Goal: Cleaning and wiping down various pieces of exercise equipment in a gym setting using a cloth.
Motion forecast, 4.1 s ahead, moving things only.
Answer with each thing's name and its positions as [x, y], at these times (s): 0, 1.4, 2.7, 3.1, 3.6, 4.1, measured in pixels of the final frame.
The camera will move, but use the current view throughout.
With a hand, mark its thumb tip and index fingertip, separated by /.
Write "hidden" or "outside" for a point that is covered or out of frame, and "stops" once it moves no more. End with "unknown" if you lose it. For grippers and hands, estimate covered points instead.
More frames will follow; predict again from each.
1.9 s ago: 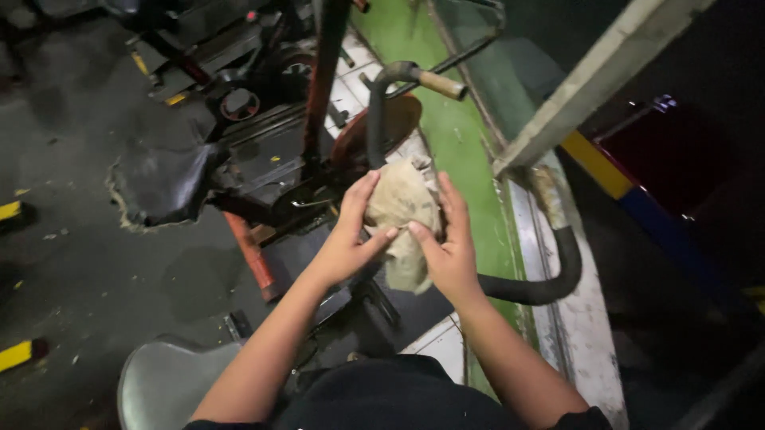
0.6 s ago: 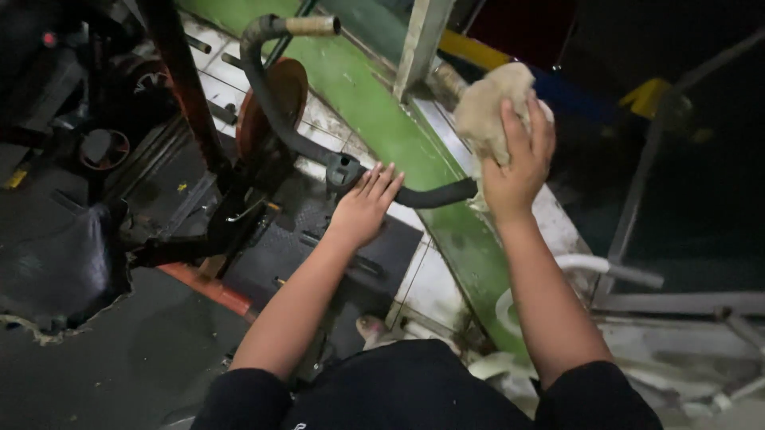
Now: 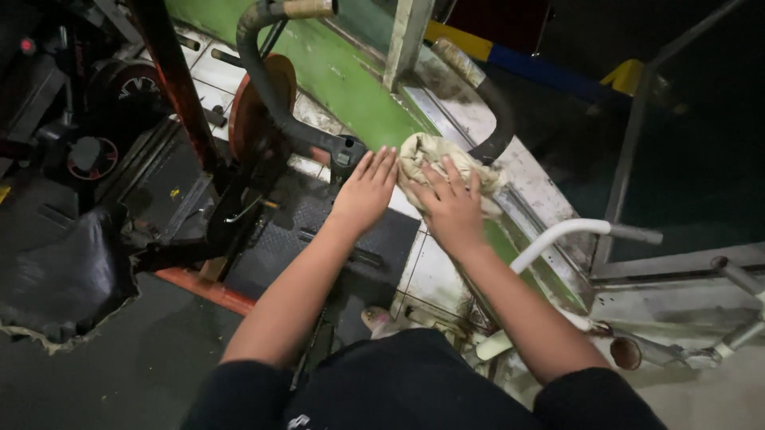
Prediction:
beige cleaning cloth: [439, 170] [494, 144] [350, 186] [331, 164] [336, 182] [266, 172]
left hand: [385, 187]/[396, 157] [360, 179]/[368, 146] [330, 201]/[308, 162] [303, 206]/[276, 180] [316, 223]/[291, 196] [242, 168]/[204, 131]
right hand: [427, 208]/[411, 186] [503, 181]/[487, 150] [336, 160]/[328, 132] [318, 229]/[291, 208] [322, 240]/[298, 217] [259, 214]/[255, 125]

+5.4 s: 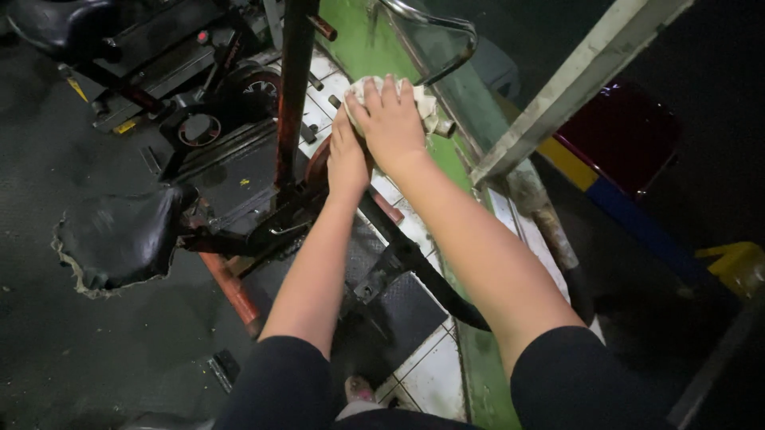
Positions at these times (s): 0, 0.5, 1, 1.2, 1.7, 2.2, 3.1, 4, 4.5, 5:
beige cleaning cloth: [394, 103] [388, 113] [383, 115] [385, 97] [364, 157] [374, 232] [288, 400] [297, 403] [284, 405] [285, 407]
left hand: [368, 138]/[344, 100] [368, 158]/[333, 133] [368, 173]/[340, 136] [360, 146]/[341, 100] [347, 210]/[331, 184] [336, 269]/[328, 245] outside/[253, 395] outside/[271, 390] outside/[276, 374] [244, 417]/[263, 364]
right hand: [370, 125]/[350, 90] [358, 154]/[336, 133] [361, 157]/[345, 139] [386, 119]/[364, 91] [352, 195]/[333, 187] [344, 262]/[338, 252] outside/[263, 416] outside/[268, 421] outside/[249, 424] outside/[254, 429]

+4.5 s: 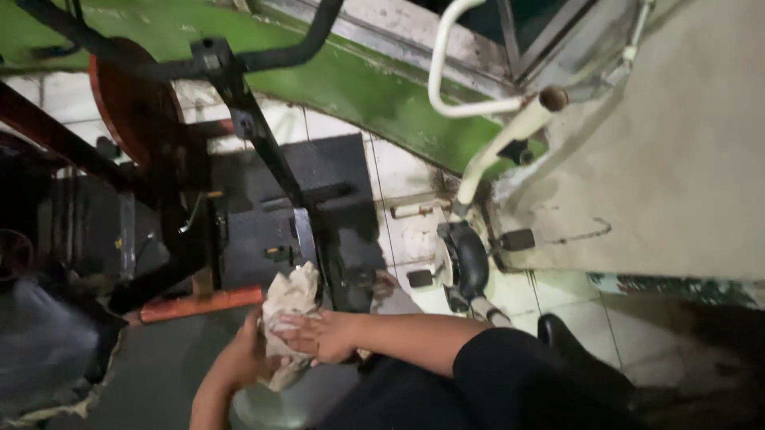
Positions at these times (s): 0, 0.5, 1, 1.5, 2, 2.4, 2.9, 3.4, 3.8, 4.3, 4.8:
beige cleaning cloth: [290, 313] [296, 315] [334, 275] [426, 227] [506, 232] [575, 245] [593, 230] [601, 209] [613, 204] [553, 149] [491, 61]
left hand: [286, 359]/[261, 305] [288, 356]/[262, 324] [317, 312]/[301, 266] [405, 244]/[398, 212] [464, 229]/[456, 217] [520, 253]/[528, 200] [587, 232]/[578, 219] [612, 211]/[602, 201] [612, 208]/[606, 184] [543, 135]/[542, 122] [469, 60]/[449, 37]
right hand: [320, 369]/[283, 346] [326, 356]/[294, 348] [353, 305]/[322, 295] [466, 247]/[453, 232] [549, 218]/[539, 205] [569, 234]/[560, 226] [615, 230]/[622, 214] [624, 233]/[621, 231] [628, 228]/[615, 219] [579, 164]/[567, 163] [514, 81]/[561, 20]

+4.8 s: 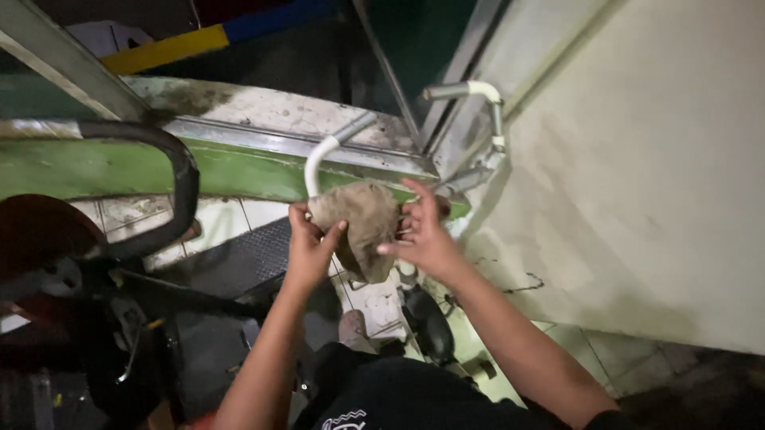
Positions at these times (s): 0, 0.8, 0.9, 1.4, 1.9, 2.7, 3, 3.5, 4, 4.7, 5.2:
beige cleaning cloth: [360, 225] [320, 157] [324, 152] [330, 149] [324, 163] [323, 168] [322, 170] [327, 197] [354, 187] [414, 168] [454, 181]
left hand: [342, 224]/[318, 209] [331, 170]/[307, 130] [334, 173]/[304, 134] [332, 176]/[309, 134] [333, 180]/[304, 137] [326, 204]/[292, 168] [321, 216]/[296, 179] [338, 242]/[329, 212] [361, 227]/[359, 193] [408, 213]/[410, 171] [444, 221]/[453, 169]
right hand: [381, 247]/[408, 178] [336, 158]/[318, 115] [335, 158]/[311, 122] [332, 174]/[326, 118] [335, 163]/[315, 131] [320, 188]/[292, 161] [329, 203]/[292, 179] [352, 232]/[329, 212] [390, 236]/[365, 191] [436, 206]/[420, 174] [445, 212]/[458, 169]

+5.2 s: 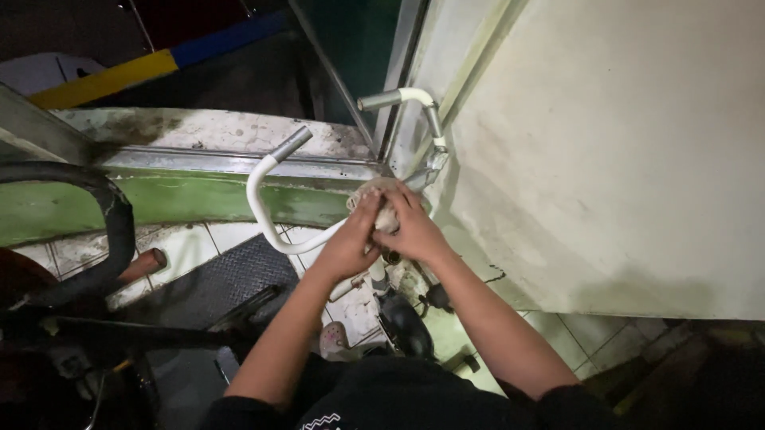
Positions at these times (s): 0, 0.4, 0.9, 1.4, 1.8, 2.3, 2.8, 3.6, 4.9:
beige cleaning cloth: [381, 203] [399, 202] [400, 186] [411, 192] [404, 196] [413, 145] [423, 140] [439, 188] [420, 203]
left hand: [377, 246]/[377, 193] [388, 260]/[369, 184] [385, 262]/[373, 196] [380, 266]/[376, 203] [379, 267]/[376, 203] [381, 268]/[371, 203] [384, 268]/[372, 203] [390, 265]/[377, 204] [384, 265]/[373, 209]
right hand: [377, 236]/[385, 190] [418, 200]/[430, 185] [399, 222]/[385, 192] [414, 226]/[410, 190] [422, 224]/[410, 200] [425, 174]/[419, 141] [448, 160]/[421, 132] [434, 218]/[430, 187] [437, 233]/[424, 196]

